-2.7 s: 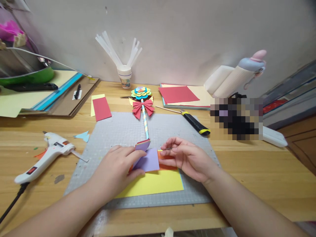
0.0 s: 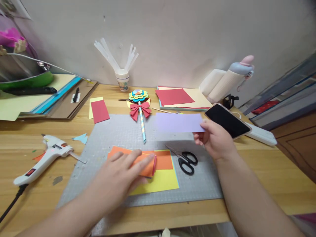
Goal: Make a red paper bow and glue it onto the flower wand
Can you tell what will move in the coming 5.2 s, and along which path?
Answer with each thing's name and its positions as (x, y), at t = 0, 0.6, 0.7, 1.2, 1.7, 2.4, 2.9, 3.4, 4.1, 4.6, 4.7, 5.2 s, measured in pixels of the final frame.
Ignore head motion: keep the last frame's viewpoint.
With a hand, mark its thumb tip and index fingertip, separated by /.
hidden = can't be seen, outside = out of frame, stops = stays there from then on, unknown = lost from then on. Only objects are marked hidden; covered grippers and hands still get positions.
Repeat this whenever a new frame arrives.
purple paper strip: (180, 123) (172, 132) (171, 132) (169, 133) (169, 133) (174, 133) (174, 133) (174, 133) (174, 133) (174, 133) (174, 133) (173, 123)
stack of orange and yellow papers: (150, 172) (142, 173) (143, 174) (143, 174) (142, 176) (121, 152) (157, 165) (158, 146) (194, 89) (187, 97) stops
left hand: (139, 171)/(149, 157) (129, 170)/(128, 154) (129, 170)/(128, 154) (130, 170)/(132, 155) (129, 170)/(129, 164) (136, 156)/(128, 133) (124, 171)/(115, 143) (138, 171)/(130, 153) (131, 144)/(132, 148) (124, 143)/(126, 148) (126, 145)/(128, 150) (142, 174)/(147, 177)
right hand: (201, 124)/(201, 128) (188, 130)/(189, 132) (186, 130)/(187, 132) (183, 132)/(182, 134) (182, 132)/(181, 134) (153, 168)/(145, 156) (172, 175)/(168, 163) (177, 168)/(171, 150) (195, 96)/(194, 95) (193, 97)/(199, 95) (181, 112)/(184, 107) (173, 123)/(175, 123)

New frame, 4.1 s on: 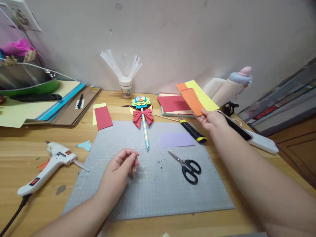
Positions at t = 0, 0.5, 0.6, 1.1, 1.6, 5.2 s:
purple paper strip: (177, 140) (177, 140) (177, 140) (177, 130) (156, 177) (118, 194)
stack of orange and yellow papers: (197, 97) (190, 105) (190, 107) stops
left hand: (137, 152)/(137, 156) (130, 151)/(132, 156) (132, 154)/(134, 158) (148, 184)/(153, 187) (128, 179)/(130, 165) (86, 211)/(86, 190)
right hand: (198, 104)/(196, 103) (195, 104)/(201, 102) (184, 119)/(186, 114) (176, 131)/(179, 130) (160, 181)/(162, 170) (154, 168)/(150, 168)

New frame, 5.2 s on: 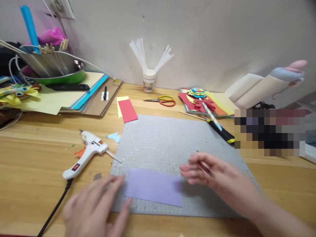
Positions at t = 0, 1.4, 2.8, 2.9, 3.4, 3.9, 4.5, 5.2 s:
purple paper strip: (154, 187) (154, 187) (143, 193) stops
red pencil: (204, 168) (264, 201) (160, 177) stops
left hand: (125, 200)/(124, 179) (124, 210)/(123, 192) (122, 227)/(130, 205) (121, 226)/(129, 205) (122, 227)/(130, 208) (121, 226)/(129, 207) (120, 224)/(128, 206) (120, 224)/(128, 207)
right hand: (199, 165)/(190, 164) (237, 193)/(243, 183) (156, 185)/(151, 185) stops

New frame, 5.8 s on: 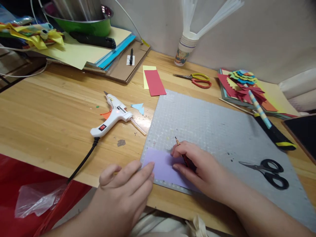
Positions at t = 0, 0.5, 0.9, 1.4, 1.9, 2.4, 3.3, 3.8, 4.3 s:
purple paper strip: (165, 168) (169, 167) (171, 166) (174, 165) (173, 164) stops
red pencil: (186, 158) (183, 153) (216, 176) (190, 186) (187, 189) (188, 188) (190, 190) (187, 192) (187, 192)
left hand: (150, 186)/(157, 178) (149, 183)/(164, 173) (159, 179)/(168, 173) (157, 176)/(167, 172) (157, 175)/(167, 172) (158, 176)/(166, 173) (157, 185)/(165, 172) stops
right hand: (180, 165)/(175, 163) (180, 166)/(175, 162) (205, 169)/(186, 169) (178, 184)/(178, 191) (177, 183)/(174, 191) (177, 184)/(177, 193) (176, 182)/(177, 193) (175, 184)/(176, 195) (175, 186)/(175, 196)

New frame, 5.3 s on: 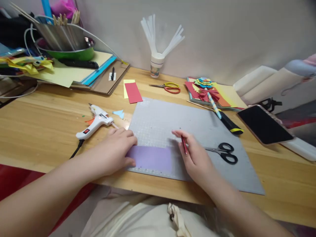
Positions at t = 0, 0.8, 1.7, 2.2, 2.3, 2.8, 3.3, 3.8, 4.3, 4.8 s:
purple paper strip: (150, 159) (178, 144) (174, 140) stops
red pencil: (184, 144) (201, 129) stops
left hand: (133, 156)/(131, 153) (182, 159)/(177, 160) (164, 136)/(168, 135) (163, 137)/(167, 135) (163, 137)/(167, 136) (162, 137)/(165, 131) (162, 137)/(167, 134) (169, 138)/(166, 132) stops
right hand: (180, 145)/(174, 133) (189, 159)/(184, 160) (180, 151)/(171, 147) (182, 156)/(169, 152) (183, 157)/(169, 154) (183, 159)/(170, 154) (182, 158)/(169, 153) (181, 159)/(169, 154) (187, 159)/(170, 155) (179, 161)/(168, 157)

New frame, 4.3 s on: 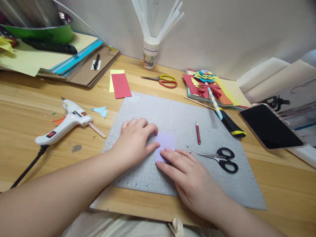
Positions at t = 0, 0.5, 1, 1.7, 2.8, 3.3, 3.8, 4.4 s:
purple paper strip: (165, 145) (165, 144) (166, 148) (166, 148) (167, 170) (167, 163) (172, 191) (181, 170)
left hand: (159, 143)/(156, 135) (158, 142)/(157, 134) (158, 143)/(156, 134) (158, 142)/(155, 135) (163, 163)/(167, 174) (154, 145)/(154, 155) (165, 161)/(163, 170) (153, 150)/(148, 156)
right hand: (178, 171)/(159, 165) (168, 174)/(156, 168) (188, 171)/(172, 167) (176, 166)/(167, 157) (176, 169)/(179, 185) (213, 147)/(209, 155) (170, 170)/(174, 175) (188, 145)/(190, 156)

